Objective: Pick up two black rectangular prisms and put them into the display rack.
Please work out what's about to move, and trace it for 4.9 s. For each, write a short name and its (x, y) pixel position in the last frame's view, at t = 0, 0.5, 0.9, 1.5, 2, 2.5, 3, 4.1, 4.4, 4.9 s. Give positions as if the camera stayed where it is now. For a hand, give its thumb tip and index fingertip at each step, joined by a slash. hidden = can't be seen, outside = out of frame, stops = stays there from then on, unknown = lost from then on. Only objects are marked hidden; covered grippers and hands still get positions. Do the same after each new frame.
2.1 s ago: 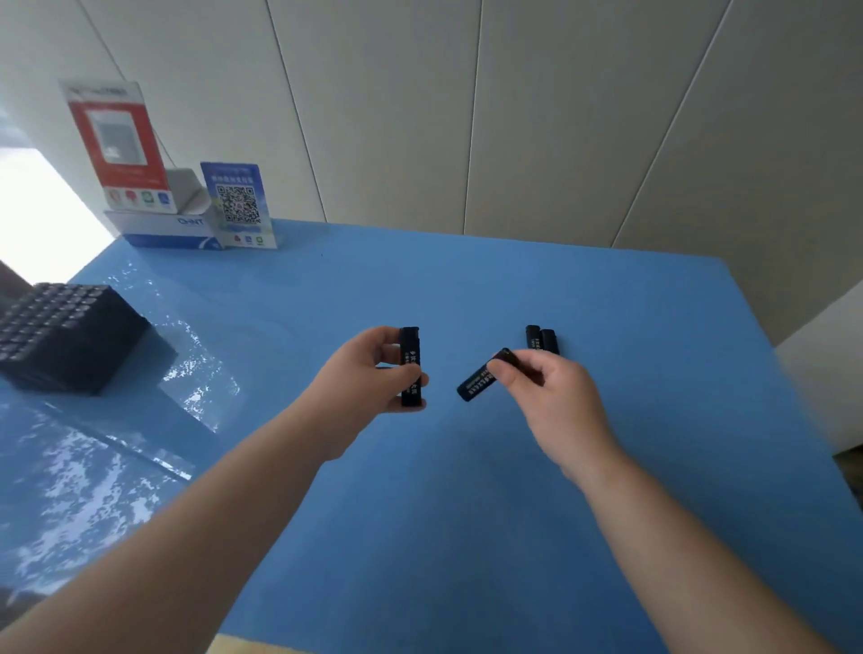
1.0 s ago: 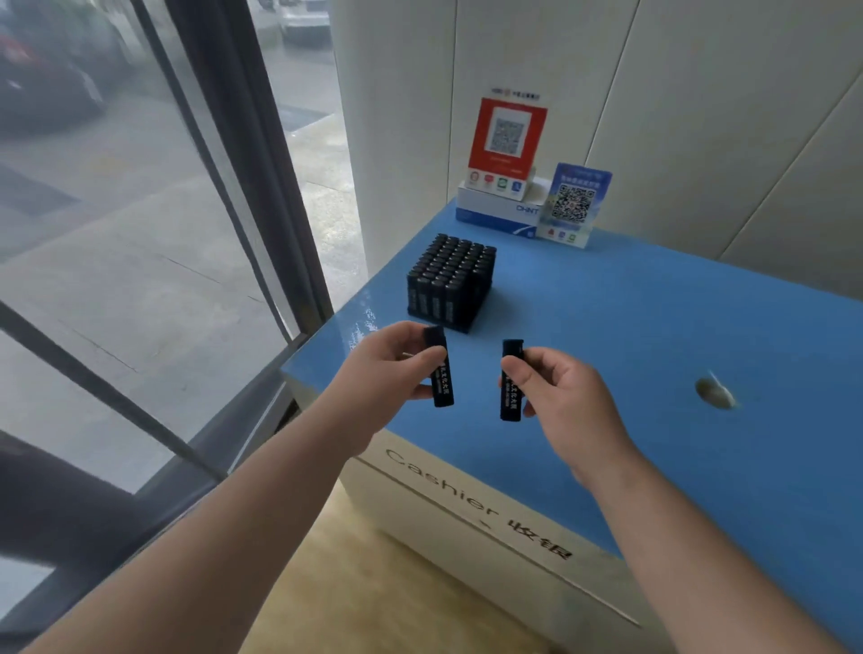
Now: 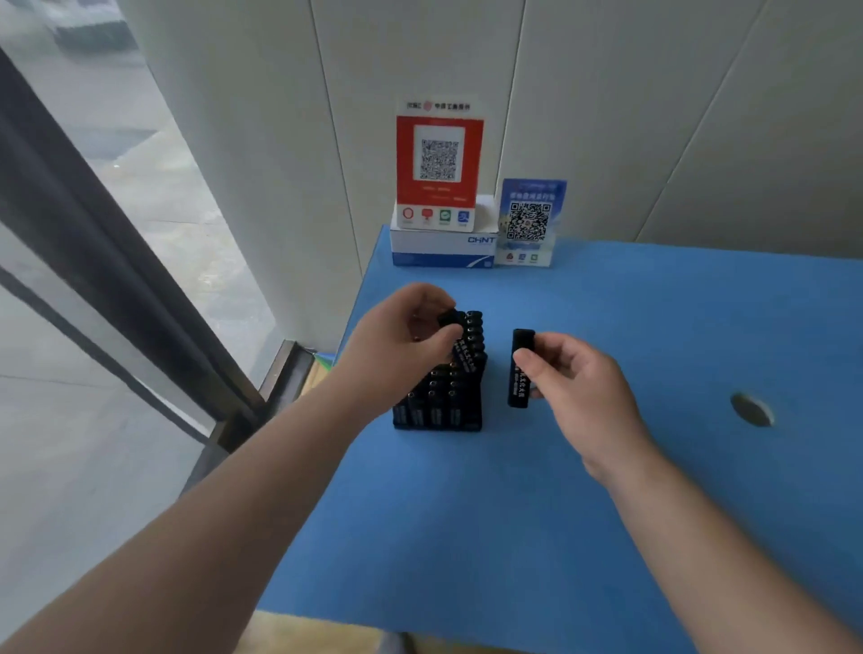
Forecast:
black rectangular lighter: (460, 345) (474, 359) (475, 364) hidden hidden hidden hidden hidden hidden hidden
black rectangular lighter: (520, 368) (516, 378) (505, 380) (478, 386) hidden hidden hidden hidden hidden hidden
left hand: (454, 328)/(456, 313) (475, 361)/(477, 361) (481, 360)/(479, 364) (429, 340)/(439, 326) (459, 341)/(472, 323) (717, 475)/(723, 431) outside outside outside outside
right hand: (520, 352)/(517, 347) (515, 368)/(514, 363) (507, 379)/(512, 370) (479, 393)/(472, 382) (532, 411)/(548, 387) outside outside outside outside outside

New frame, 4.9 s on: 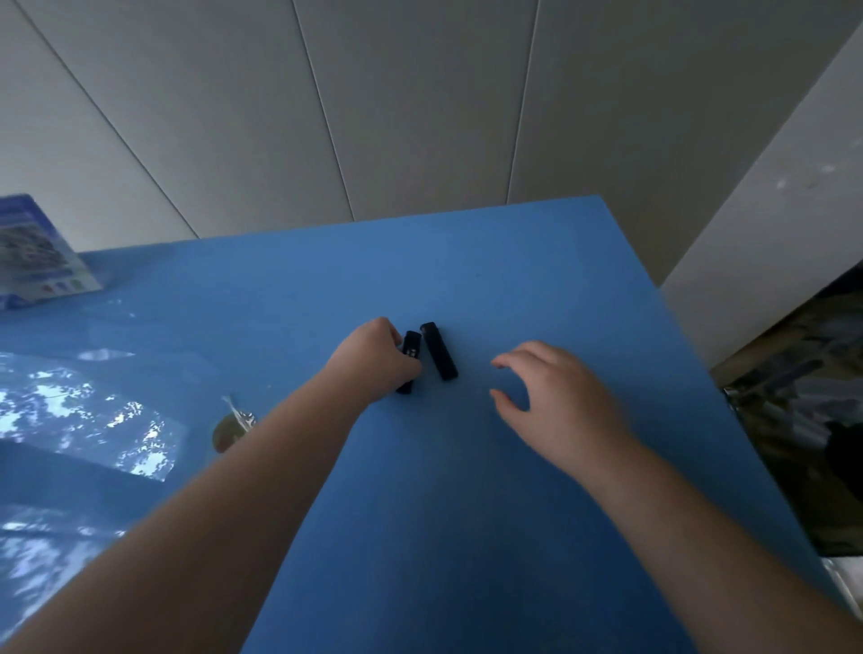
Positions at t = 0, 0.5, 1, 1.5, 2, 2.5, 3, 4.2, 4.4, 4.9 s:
black rectangular lighter: (409, 361) (385, 351) (356, 363) (207, 447) outside outside outside outside outside hidden
black rectangular lighter: (440, 351) (439, 347) (454, 351) (317, 398) outside outside outside outside outside outside
left hand: (405, 366)/(396, 353) (390, 356)/(387, 351) (360, 372)/(362, 365) (209, 462)/(211, 442) outside outside outside outside outside outside
right hand: (498, 390)/(499, 365) (426, 358)/(444, 348) (460, 370)/(453, 368) (302, 411)/(298, 410) outside outside outside outside outside outside

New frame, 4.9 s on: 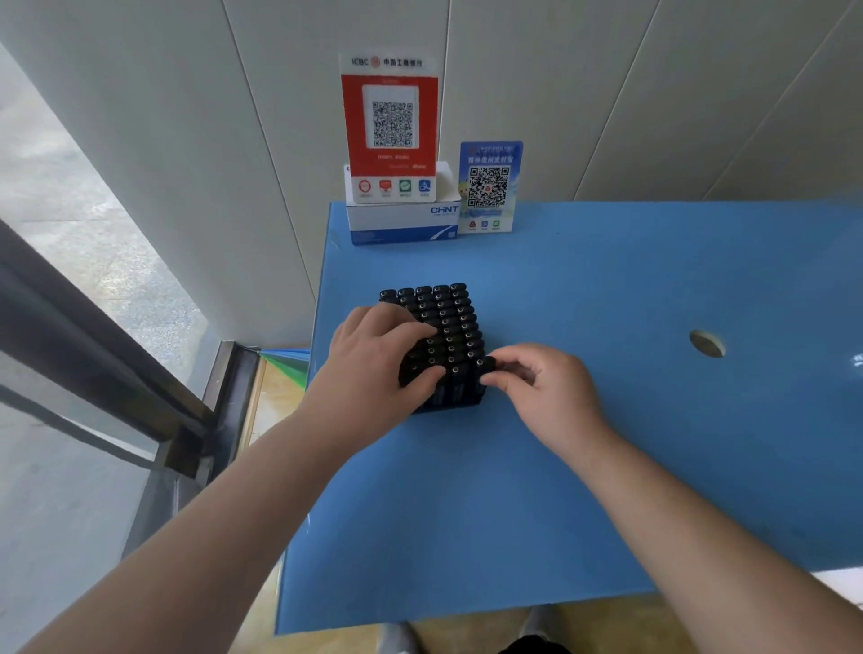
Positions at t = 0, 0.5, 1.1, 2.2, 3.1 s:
black display rack of lighters: (434, 347) (434, 347) (435, 346) (394, 262) (389, 255)
left hand: (436, 368)/(428, 329) (430, 394)/(413, 319) (421, 403)/(394, 333) (378, 307)/(369, 268) (375, 297)/(366, 266)
right hand: (484, 376)/(480, 367) (482, 382)/(477, 374) (455, 406)/(458, 373) (411, 305)/(415, 284) (414, 297)/(417, 271)

